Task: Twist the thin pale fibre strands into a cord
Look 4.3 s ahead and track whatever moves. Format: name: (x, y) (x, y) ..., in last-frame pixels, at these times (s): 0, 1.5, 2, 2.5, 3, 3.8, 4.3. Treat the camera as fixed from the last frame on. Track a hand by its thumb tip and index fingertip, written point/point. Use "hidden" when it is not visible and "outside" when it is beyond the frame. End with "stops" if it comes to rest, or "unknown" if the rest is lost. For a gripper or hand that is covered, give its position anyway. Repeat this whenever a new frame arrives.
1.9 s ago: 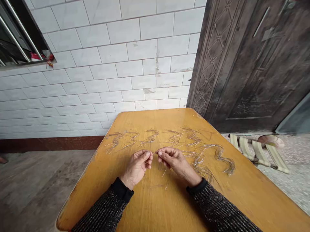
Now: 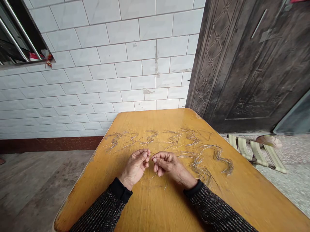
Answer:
thin pale fibre strand: (152, 157) (154, 156) (153, 156) (151, 157) (154, 154) (161, 163) (161, 164)
left hand: (147, 154)/(147, 152) (149, 157)/(150, 150) (148, 158)/(150, 151) (147, 157)/(146, 156) (147, 155)/(145, 157) (157, 169)/(155, 172) (158, 167)/(157, 171)
right hand: (152, 158)/(152, 165) (158, 150)/(158, 155) (157, 151)/(156, 155) (156, 153)/(155, 157) (162, 146)/(161, 149) (162, 152)/(162, 152) (163, 153)/(162, 155)

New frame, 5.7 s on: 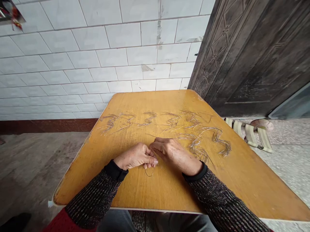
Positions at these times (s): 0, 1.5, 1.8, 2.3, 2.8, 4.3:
thin pale fibre strand: (152, 157) (152, 140) (153, 138) (152, 140) stops
left hand: (160, 162)/(156, 165) (151, 140)/(151, 135) (150, 141)/(149, 139) (151, 142)/(150, 140) (150, 142)/(150, 140) (148, 136)/(146, 139)
right hand: (153, 150)/(155, 157) (151, 140)/(156, 143) (153, 138)/(155, 142) (151, 139)/(154, 143) (150, 142)/(152, 147) (150, 142)/(151, 146)

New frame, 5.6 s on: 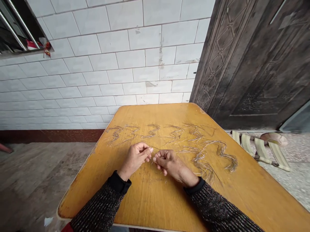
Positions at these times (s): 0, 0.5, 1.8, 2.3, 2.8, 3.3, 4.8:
left hand: (153, 149)/(150, 153) (152, 152)/(151, 156) (149, 148)/(154, 151) (153, 149)/(154, 151) (152, 149)/(149, 149) (147, 142)/(150, 147) (150, 145)/(149, 150)
right hand: (151, 158)/(156, 164) (152, 160)/(154, 164) (152, 156)/(158, 162) (156, 151)/(160, 158) (155, 150)/(155, 156) (155, 151)/(157, 156) (153, 153)/(156, 156)

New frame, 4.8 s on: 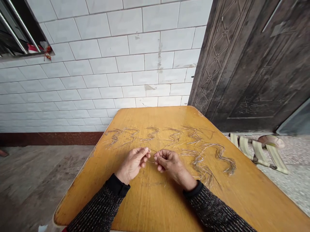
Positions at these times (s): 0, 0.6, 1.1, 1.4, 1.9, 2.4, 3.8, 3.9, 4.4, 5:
thin pale fibre strand: (153, 154) (154, 153) (153, 154) (153, 154) (153, 155) (154, 155) (156, 158) (157, 158) (160, 156) (161, 158)
left hand: (149, 149)/(149, 154) (150, 151)/(150, 152) (151, 155)/(150, 153) (151, 155)/(151, 152) (151, 156)/(151, 152) (152, 157)/(149, 155) (129, 153)/(127, 159) (127, 154)/(126, 159) (130, 162)/(132, 156) (128, 163)/(133, 158)
right hand: (153, 157)/(156, 159) (153, 156)/(157, 158) (152, 156)/(156, 159) (153, 156)/(157, 159) (153, 157)/(156, 161) (155, 158)/(157, 161) (157, 159)/(158, 163) (158, 158)/(159, 161) (160, 155)/(162, 159) (160, 153)/(162, 158)

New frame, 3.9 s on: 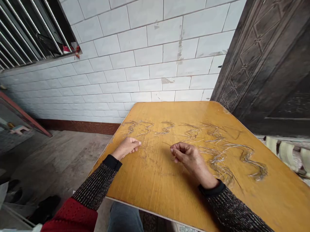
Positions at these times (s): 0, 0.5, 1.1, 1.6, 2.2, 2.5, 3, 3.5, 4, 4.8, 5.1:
thin pale fibre strand: (170, 150) (173, 148) (174, 150) (179, 151) (175, 152) (175, 149) (177, 148) (175, 143) (176, 143) (168, 148) (167, 150)
left hand: (141, 143)/(140, 147) (143, 151)/(146, 146) (142, 151)/(147, 147) (144, 143)/(149, 140) (162, 145)/(167, 144) (160, 144)/(165, 144) (171, 156)/(172, 152) (168, 149)/(169, 149) (167, 148)/(169, 148) (162, 144)/(161, 149) (165, 148)/(163, 151)
right hand: (171, 149)/(172, 153) (174, 147)/(175, 151) (174, 145)/(175, 150) (186, 143)/(187, 147) (180, 157)/(177, 159) (179, 156)/(178, 160) (181, 144)/(179, 147) (175, 140)/(175, 140) (179, 138)/(176, 138) (171, 144)/(168, 144) (168, 148)/(165, 151)

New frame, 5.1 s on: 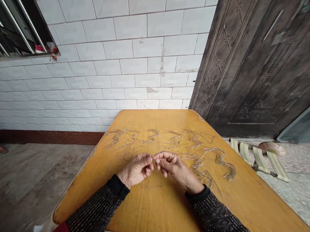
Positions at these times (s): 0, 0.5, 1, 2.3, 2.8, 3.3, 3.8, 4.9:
thin pale fibre strand: (155, 162) (155, 160) (159, 163) (156, 176) (156, 175) (157, 177) (155, 175) (158, 177)
left hand: (153, 160)/(150, 162) (153, 159)/(151, 159) (155, 160)/(154, 163) (159, 176)/(156, 179) (159, 175)/(155, 178) (159, 178)/(156, 180) (158, 175)/(155, 177) (158, 178)/(158, 180)
right hand: (155, 159)/(153, 163) (154, 160)/(156, 165) (165, 149)/(162, 146) (167, 162)/(155, 165) (165, 163)/(154, 167) (164, 163)/(154, 167) (164, 160)/(159, 163) (164, 161)/(155, 164)

